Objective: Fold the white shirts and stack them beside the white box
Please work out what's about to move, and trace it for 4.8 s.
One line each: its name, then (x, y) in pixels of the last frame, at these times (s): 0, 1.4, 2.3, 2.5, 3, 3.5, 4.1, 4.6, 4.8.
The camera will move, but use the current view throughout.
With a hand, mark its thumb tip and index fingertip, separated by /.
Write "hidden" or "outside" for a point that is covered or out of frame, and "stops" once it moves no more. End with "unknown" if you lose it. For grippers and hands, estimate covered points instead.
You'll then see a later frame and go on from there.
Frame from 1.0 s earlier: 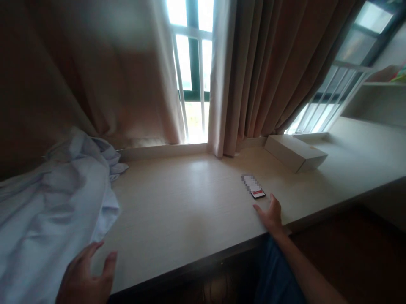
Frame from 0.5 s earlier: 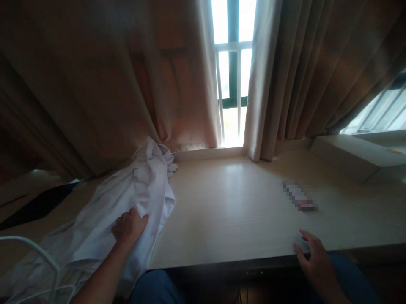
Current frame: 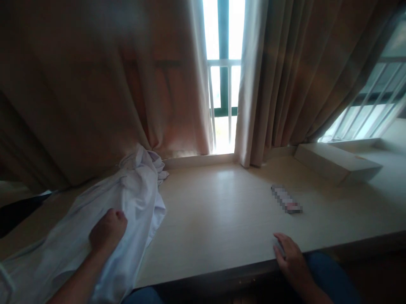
white collared shirt: (113, 232) (225, 255) (239, 263) (232, 268) (230, 270) (225, 245) (233, 225) (229, 227) (229, 227)
left hand: (123, 213)/(120, 219) (197, 221)/(194, 221) (223, 221)/(220, 220) (214, 224)/(211, 224) (212, 226)/(209, 226) (207, 192)/(199, 190) (188, 173)/(189, 172) (188, 188)/(185, 186) (193, 195)/(189, 188)
right hand: (276, 248)/(274, 236) (258, 226)/(254, 236) (269, 208)/(273, 200) (286, 209)/(302, 202) (290, 203)/(304, 196) (256, 229)/(251, 229) (258, 162)/(260, 162) (240, 183)/(242, 180) (248, 192)/(248, 184)

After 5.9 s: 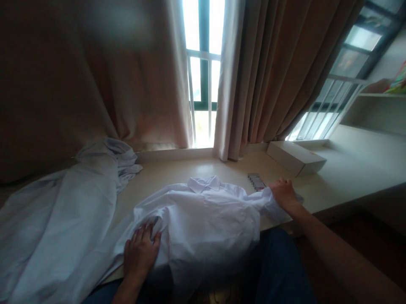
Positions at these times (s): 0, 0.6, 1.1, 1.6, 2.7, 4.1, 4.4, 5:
white collared shirt: (209, 230) (201, 226) (198, 224) (202, 219) (202, 223) stops
left hand: (158, 234)/(155, 223) (152, 232)/(142, 237) (173, 197)/(169, 192) (186, 182)/(182, 184) (194, 207)/(192, 199) (193, 197)/(190, 191) (192, 198)/(188, 192) (195, 199)/(191, 190)
right hand: (276, 190)/(273, 190) (214, 201)/(214, 192) (212, 203)/(211, 194) (212, 202)/(211, 194) (210, 193)/(211, 192) (207, 192)/(205, 190) (204, 196)/(203, 190) (206, 196)/(206, 188)

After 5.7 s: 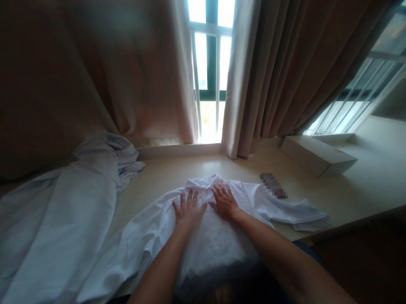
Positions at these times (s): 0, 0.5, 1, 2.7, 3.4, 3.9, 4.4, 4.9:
white collared shirt: (211, 232) (209, 232) (204, 233) (210, 234) (215, 235) (211, 242) (205, 249) (208, 234)
left hand: (204, 203)/(196, 192) (193, 206)/(187, 195) (163, 219)/(161, 209) (189, 202)/(191, 201) (195, 213)/(194, 208) (189, 246)/(190, 248) unknown
right hand: (208, 203)/(209, 189) (195, 198)/(196, 188) (195, 190)/(196, 181) (198, 202)/(200, 199) (205, 235)/(213, 229) (192, 202)/(190, 187) (185, 177)/(183, 166) (237, 222)/(237, 214)

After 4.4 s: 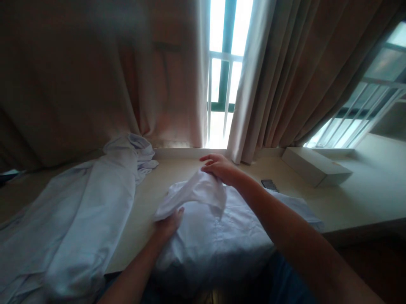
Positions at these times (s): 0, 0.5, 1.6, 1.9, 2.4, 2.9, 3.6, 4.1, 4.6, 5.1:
white collared shirt: (214, 226) (213, 225) (213, 224) (212, 224) (208, 224) stops
right hand: (202, 171)/(199, 163) (239, 216)/(239, 210) (250, 208)/(243, 199) (239, 199)/(235, 193) (174, 198)/(174, 191) (175, 191)/(178, 186) (170, 187)/(176, 187) (177, 186)/(179, 185) (248, 207)/(251, 199) (242, 189)/(242, 188)

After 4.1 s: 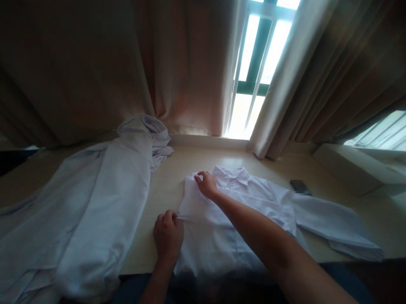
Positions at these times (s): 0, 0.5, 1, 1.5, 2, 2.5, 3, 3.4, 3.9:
white collared shirt: (232, 225) (233, 227) (234, 225) (229, 224) (233, 221) (234, 222) (236, 225) (233, 221) (239, 220)
left hand: (174, 217)/(176, 218) (179, 213)/(174, 213) (172, 214)/(171, 213) (191, 188)/(182, 192) (190, 188)/(182, 182) (192, 223)/(189, 206) (201, 207)/(194, 195) (203, 198)/(196, 185) (203, 198)/(196, 185)
right hand: (196, 179)/(198, 177) (281, 213)/(284, 204) (277, 192)/(275, 190) (270, 202)/(271, 195) (276, 200)/(280, 194) (278, 201)/(279, 191) (257, 205)/(260, 191) (251, 213)/(251, 198) (274, 212)/(271, 201)

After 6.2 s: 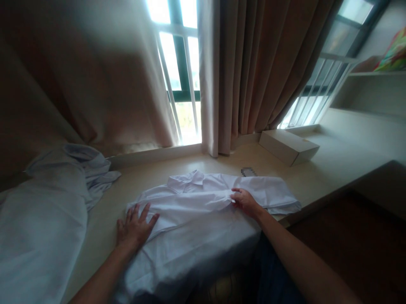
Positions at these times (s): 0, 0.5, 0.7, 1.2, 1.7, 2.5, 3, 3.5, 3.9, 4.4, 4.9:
left hand: (154, 214)/(147, 203) (231, 211)/(230, 203) (229, 205)/(228, 200) (223, 202)/(227, 206) (225, 203)/(225, 207) (213, 210)/(212, 198) (207, 214)/(210, 200) (207, 215)/(210, 201) (216, 218)/(211, 201) (213, 215)/(211, 202) (176, 207)/(168, 197)
right hand: (231, 196)/(232, 190) (234, 195)/(233, 189) (235, 199)/(235, 191) (229, 196)/(231, 203) (228, 201)/(228, 204) (233, 202)/(229, 200) (236, 198)/(233, 198) (238, 193)/(238, 199) (235, 198)/(238, 194) (235, 203)/(236, 194) (224, 200)/(224, 190)

